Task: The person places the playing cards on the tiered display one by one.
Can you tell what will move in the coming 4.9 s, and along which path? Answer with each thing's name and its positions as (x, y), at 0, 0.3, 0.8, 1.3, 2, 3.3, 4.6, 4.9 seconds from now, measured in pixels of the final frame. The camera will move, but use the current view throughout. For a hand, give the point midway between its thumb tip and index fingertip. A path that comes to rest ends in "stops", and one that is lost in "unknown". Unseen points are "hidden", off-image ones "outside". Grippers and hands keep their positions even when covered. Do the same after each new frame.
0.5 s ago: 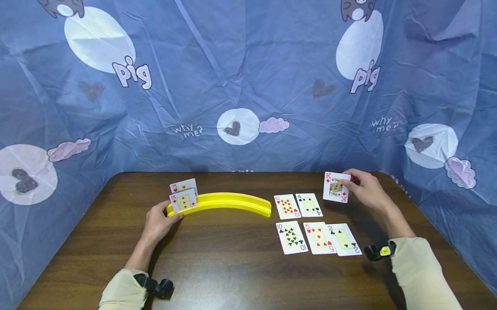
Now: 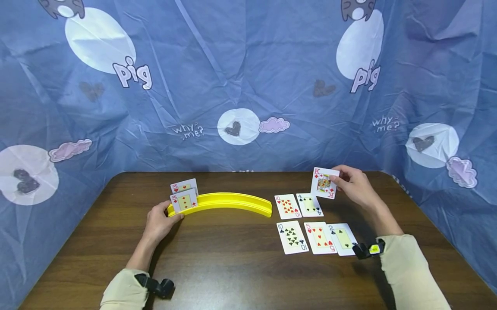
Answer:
king of diamonds card: (325, 183) (316, 182) (299, 180) (281, 180) (259, 178) (225, 180) (215, 184) (214, 185)
right hand: (323, 174) (315, 174) (299, 173) (281, 172) (260, 171) (229, 173) (219, 176) (217, 178)

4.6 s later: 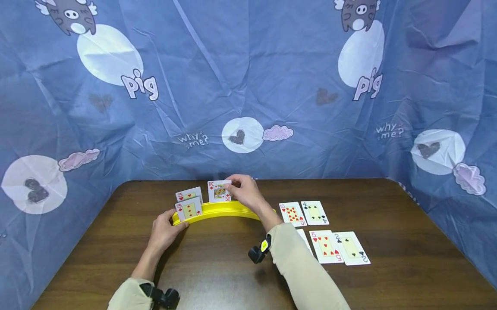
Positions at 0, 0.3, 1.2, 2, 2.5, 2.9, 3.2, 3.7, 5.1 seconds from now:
right hand: (223, 183) (222, 185) (221, 190) (230, 179) (254, 174) (277, 179) (291, 185) (308, 196) (337, 231)

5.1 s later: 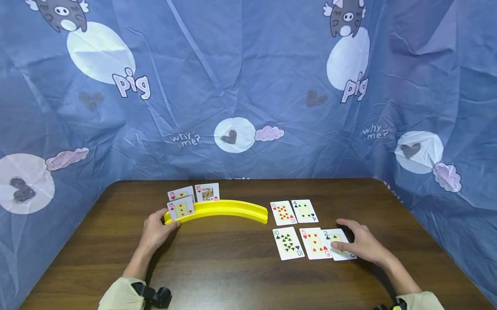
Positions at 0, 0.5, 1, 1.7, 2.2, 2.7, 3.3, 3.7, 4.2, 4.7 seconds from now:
two of clubs card: (338, 244) (338, 242) (340, 241) (338, 240) (337, 239) (338, 239) (340, 241) (341, 243) (344, 240) (346, 228)
right hand: (326, 228) (326, 236) (326, 237) (327, 236) (326, 236) (327, 235) (329, 238) (333, 235) (341, 225) (344, 215)

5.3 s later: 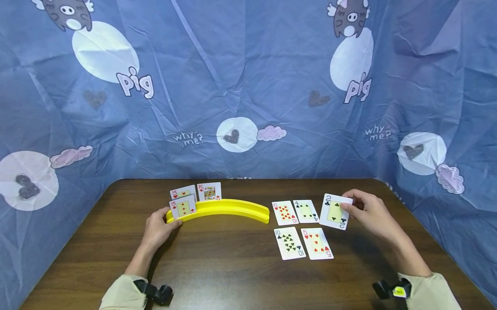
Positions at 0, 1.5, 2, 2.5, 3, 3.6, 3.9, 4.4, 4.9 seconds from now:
two of clubs card: (335, 211) (270, 193) (254, 191) (242, 191) (229, 193) (218, 196) (214, 197) (212, 200) (211, 202)
right hand: (334, 201) (273, 185) (257, 183) (244, 181) (233, 183) (221, 186) (218, 188) (215, 191) (214, 193)

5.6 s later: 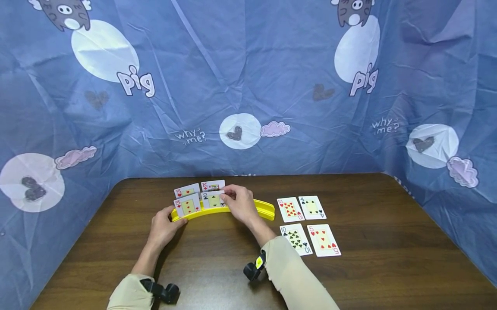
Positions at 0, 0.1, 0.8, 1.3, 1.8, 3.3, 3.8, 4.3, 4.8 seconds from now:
right hand: (220, 191) (222, 190) (240, 179) (261, 173) (280, 173) (304, 191) (306, 196) (303, 202) (303, 202)

